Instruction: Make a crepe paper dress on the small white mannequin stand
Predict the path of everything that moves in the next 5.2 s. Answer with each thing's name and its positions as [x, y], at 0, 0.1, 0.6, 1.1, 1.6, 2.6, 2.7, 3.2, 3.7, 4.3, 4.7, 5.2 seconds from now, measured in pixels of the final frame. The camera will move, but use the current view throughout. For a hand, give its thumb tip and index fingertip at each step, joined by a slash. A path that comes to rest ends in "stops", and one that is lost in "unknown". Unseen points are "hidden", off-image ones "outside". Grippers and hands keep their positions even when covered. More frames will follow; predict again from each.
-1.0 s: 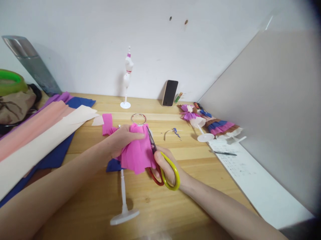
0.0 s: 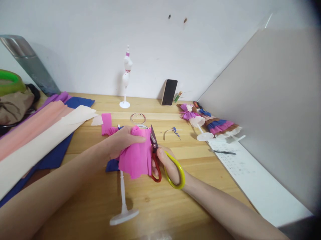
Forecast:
large pink crepe paper sheet: [136, 153] [136, 154] [120, 134] [111, 127] [116, 130] [121, 112] [120, 113] [123, 120] [119, 117] [122, 110] [120, 115] [119, 115]
red and yellow scissors: [161, 159] [161, 159] [169, 163] [170, 176] [161, 174] stops
narrow pink crepe paper scrap: hidden hidden [142, 141] [146, 158] [150, 152] stops
left hand: [152, 142]/[151, 145] [153, 142]/[152, 146] [133, 119]/[133, 122] [120, 107]/[122, 112] [125, 111]/[128, 113] [107, 90]/[114, 95] [105, 87]/[115, 94] [121, 103]/[120, 103] [117, 98]/[115, 100] [116, 104]/[115, 102] [103, 103]/[111, 103] [115, 104]/[114, 103]
right hand: [158, 147]/[153, 162] [158, 147]/[154, 163] [154, 173]/[160, 173] [163, 186]/[156, 170] [164, 175]/[158, 164] [134, 105]/[138, 107] [135, 105]/[140, 108] [135, 108]/[135, 106] [132, 105]/[135, 107] [138, 101]/[141, 107] [140, 100]/[144, 106] [137, 102]/[140, 103]

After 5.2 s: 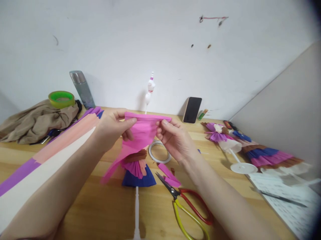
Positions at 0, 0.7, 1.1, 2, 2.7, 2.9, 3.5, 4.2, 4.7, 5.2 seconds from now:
large pink crepe paper sheet: [142, 132] [149, 116] [141, 129] [145, 127] stops
left hand: [140, 122]/[138, 121] [139, 119]/[140, 118] [137, 122]/[139, 120] [144, 121]/[139, 122] [139, 114]/[135, 116] [139, 115]/[134, 117] [138, 117]/[134, 116] [137, 116]/[139, 114] [137, 116]/[137, 118] [141, 116]/[135, 116]
right hand: [160, 121]/[162, 122] [163, 127]/[164, 128] [156, 124]/[157, 126] [161, 121]/[164, 124] [161, 120]/[166, 122] [162, 120]/[167, 121] [161, 122]/[168, 121] [163, 121]/[167, 115] [164, 120]/[168, 118] [166, 120]/[169, 119]

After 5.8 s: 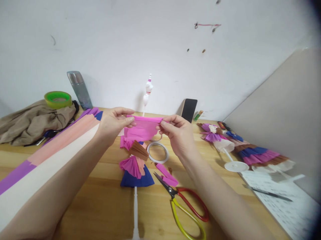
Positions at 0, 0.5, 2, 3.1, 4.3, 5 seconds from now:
left hand: [139, 118]/[134, 113] [130, 118]/[129, 119] [138, 115]/[135, 115] [138, 119]/[131, 120] [135, 117]/[134, 111] [134, 118]/[135, 117]
right hand: [160, 122]/[164, 122] [158, 122]/[162, 122] [164, 120]/[166, 118] [161, 121]/[164, 122] [162, 121]/[162, 115] [161, 121]/[162, 120]

